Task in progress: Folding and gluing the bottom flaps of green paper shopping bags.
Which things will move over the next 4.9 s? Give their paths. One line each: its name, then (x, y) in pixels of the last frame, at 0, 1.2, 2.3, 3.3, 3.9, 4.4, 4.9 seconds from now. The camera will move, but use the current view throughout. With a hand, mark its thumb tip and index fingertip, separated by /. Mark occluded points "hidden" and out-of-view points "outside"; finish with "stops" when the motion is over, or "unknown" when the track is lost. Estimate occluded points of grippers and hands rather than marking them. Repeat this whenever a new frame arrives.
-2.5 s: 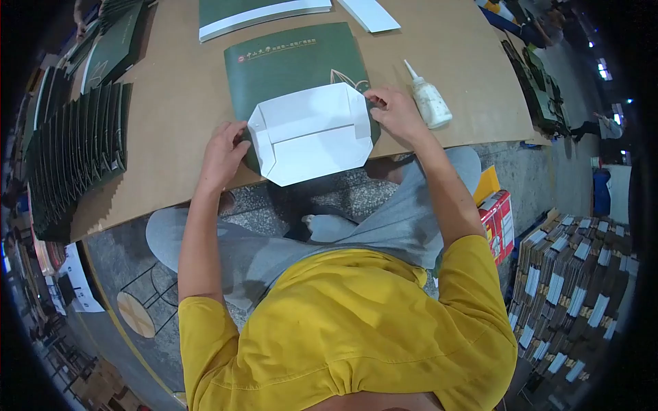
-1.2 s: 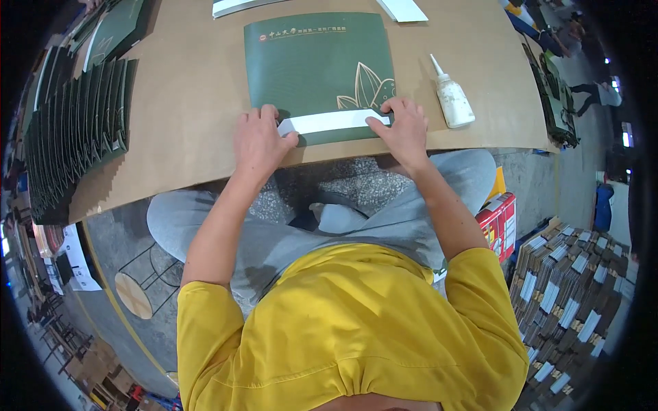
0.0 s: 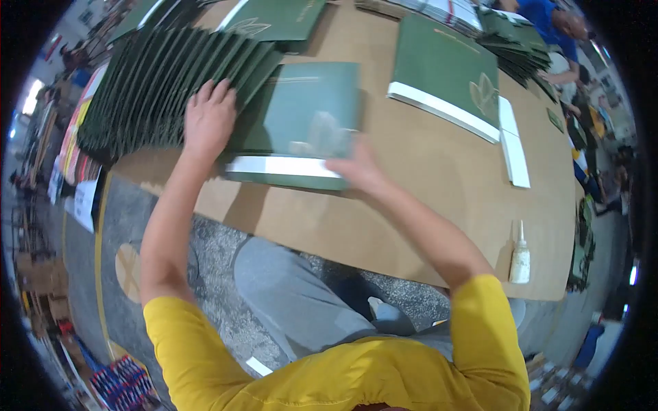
green paper shopping bag: (446, 74) (421, 208) (414, 223) (457, 213) (413, 223) (406, 222) (420, 206)
left hand: (228, 106)/(229, 91) (358, 183)/(364, 167) (373, 139)/(363, 133) (412, 111)/(409, 119) (380, 195)/(374, 169) (386, 211)/(374, 178) (376, 141)/(369, 151)
right hand: (326, 164)/(338, 141) (414, 276)/(424, 255) (425, 260)/(441, 232) (497, 266)/(525, 224) (430, 257)/(460, 225) (444, 179)/(468, 163) (476, 164)/(474, 174)

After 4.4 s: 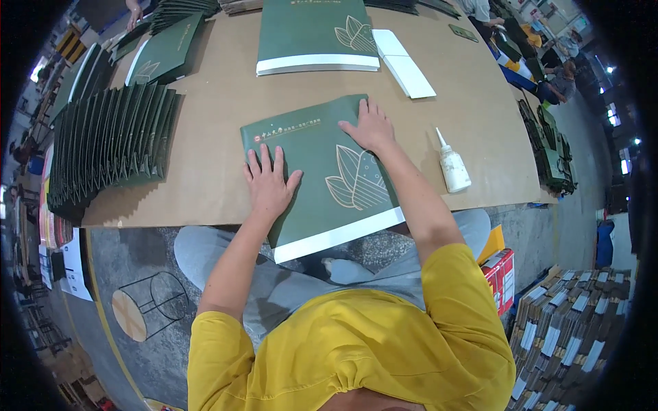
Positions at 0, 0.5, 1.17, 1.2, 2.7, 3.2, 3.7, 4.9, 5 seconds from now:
green paper shopping bag: (321, 175) (333, 157) (333, 168) (333, 168) (328, 155) (331, 154) (334, 158) (331, 141) (332, 138)
left hand: (294, 171)/(274, 146) (264, 115)/(266, 126) (295, 128)/(284, 105) (297, 127)/(283, 105) (296, 189)/(283, 161) (265, 212)/(275, 193) (271, 214)/(280, 196) (263, 194)/(268, 189) (263, 193)/(267, 189)
right hand: (343, 123)/(366, 100) (372, 97)/(380, 108) (354, 114)/(366, 100) (353, 112)/(365, 99) (369, 174)/(385, 148) (405, 199)/(392, 185) (402, 204)/(394, 191) (402, 168)/(393, 174) (405, 167)/(396, 170)

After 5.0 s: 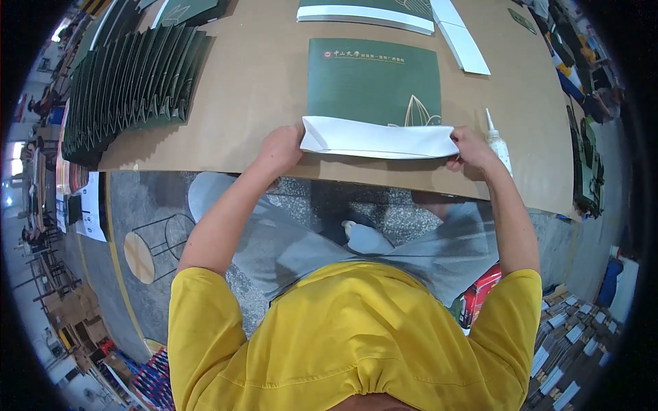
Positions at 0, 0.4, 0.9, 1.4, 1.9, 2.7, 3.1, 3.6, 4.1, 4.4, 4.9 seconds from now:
left hand: (293, 145)/(298, 141) (302, 146)/(304, 144) (299, 129)/(306, 132) (319, 134)/(319, 133) (314, 138)/(310, 130) (427, 152)/(426, 145) (438, 153)/(438, 145) (442, 149)/(440, 141) (437, 147)/(439, 136) (434, 148)/(443, 132) (431, 140)/(433, 136)
right hand: (448, 144)/(438, 144) (343, 136)/(339, 135) (322, 146)/(321, 140) (342, 171)/(330, 161) (455, 149)/(447, 146) (449, 138)/(434, 145) (451, 144)/(448, 141) (451, 142)/(456, 144) (453, 135)/(457, 138) (452, 134)/(456, 140) (452, 116)/(440, 108)

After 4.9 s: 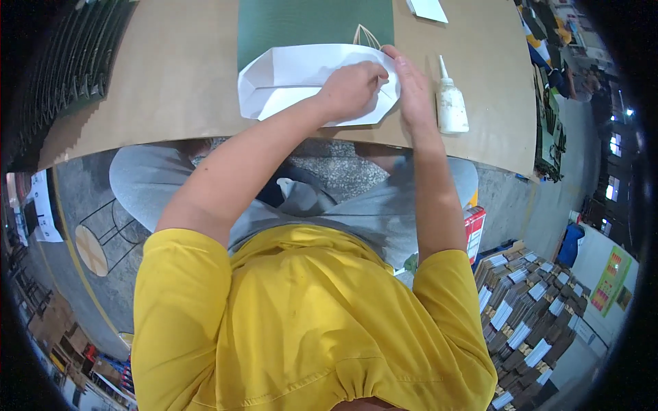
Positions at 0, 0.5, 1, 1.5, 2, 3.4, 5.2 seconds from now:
green paper shopping bag: (317, 46) (316, 39) (315, 41) (320, 47) (316, 55) (315, 62) (311, 47)
left hand: (375, 85)/(377, 82) (338, 50)/(348, 49) (328, 45)/(332, 42) (257, 69)/(254, 36) (236, 108)/(248, 87) (216, 112)/(230, 91) (276, 90)/(256, 54)
right hand: (400, 59)/(387, 52) (342, 74)/(368, 51) (346, 73)/(373, 46) (384, 76)/(401, 50) (399, 109)/(392, 90) (415, 102)/(400, 88) (328, 84)/(346, 44)

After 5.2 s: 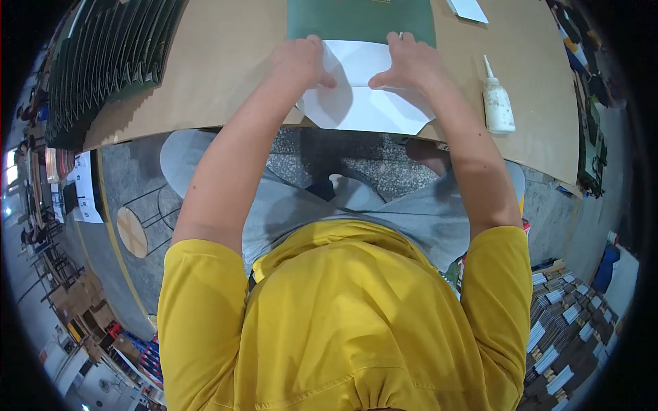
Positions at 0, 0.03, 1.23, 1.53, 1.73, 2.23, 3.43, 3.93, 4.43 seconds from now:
green paper shopping bag: (362, 46) (362, 47) (362, 47) (360, 46) (363, 45) (364, 44) (350, 48) (324, 44) (339, 39)
left hand: (330, 87)/(309, 52) (330, 87)/(309, 52) (323, 60)/(317, 33) (392, 89)/(383, 77) (395, 87)/(384, 76) (412, 87)/(389, 74) (286, 118)/(286, 100) (237, 134)/(248, 106) (234, 125)/(252, 93)
right hand: (380, 82)/(394, 44) (379, 82)/(393, 43) (403, 81)/(408, 40) (405, 84)/(406, 39) (417, 89)/(414, 41) (419, 80)/(421, 47) (348, 112)/(353, 95) (319, 108)/(350, 81) (336, 112)/(331, 100)

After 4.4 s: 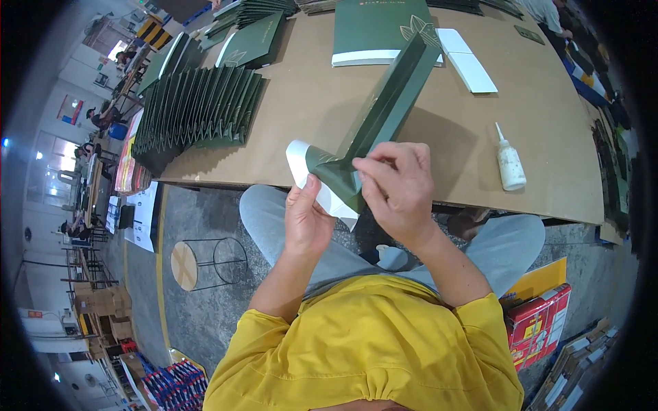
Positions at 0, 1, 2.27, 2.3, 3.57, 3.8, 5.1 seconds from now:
green paper shopping bag: (372, 123) (399, 125) (379, 112) (381, 112) (366, 119) (369, 118) (383, 126)
left hand: (306, 175)/(319, 158) (334, 164)/(350, 148) (350, 142)/(349, 135) (349, 142)/(348, 135) (350, 163)/(353, 152) (353, 163)/(356, 151) (424, 159)/(427, 160)
right hand: (371, 172)/(367, 162) (374, 176)/(379, 162) (406, 156)/(410, 148) (401, 160)/(407, 151) (387, 153)/(388, 145) (386, 151)/(388, 145) (466, 154)/(467, 144)

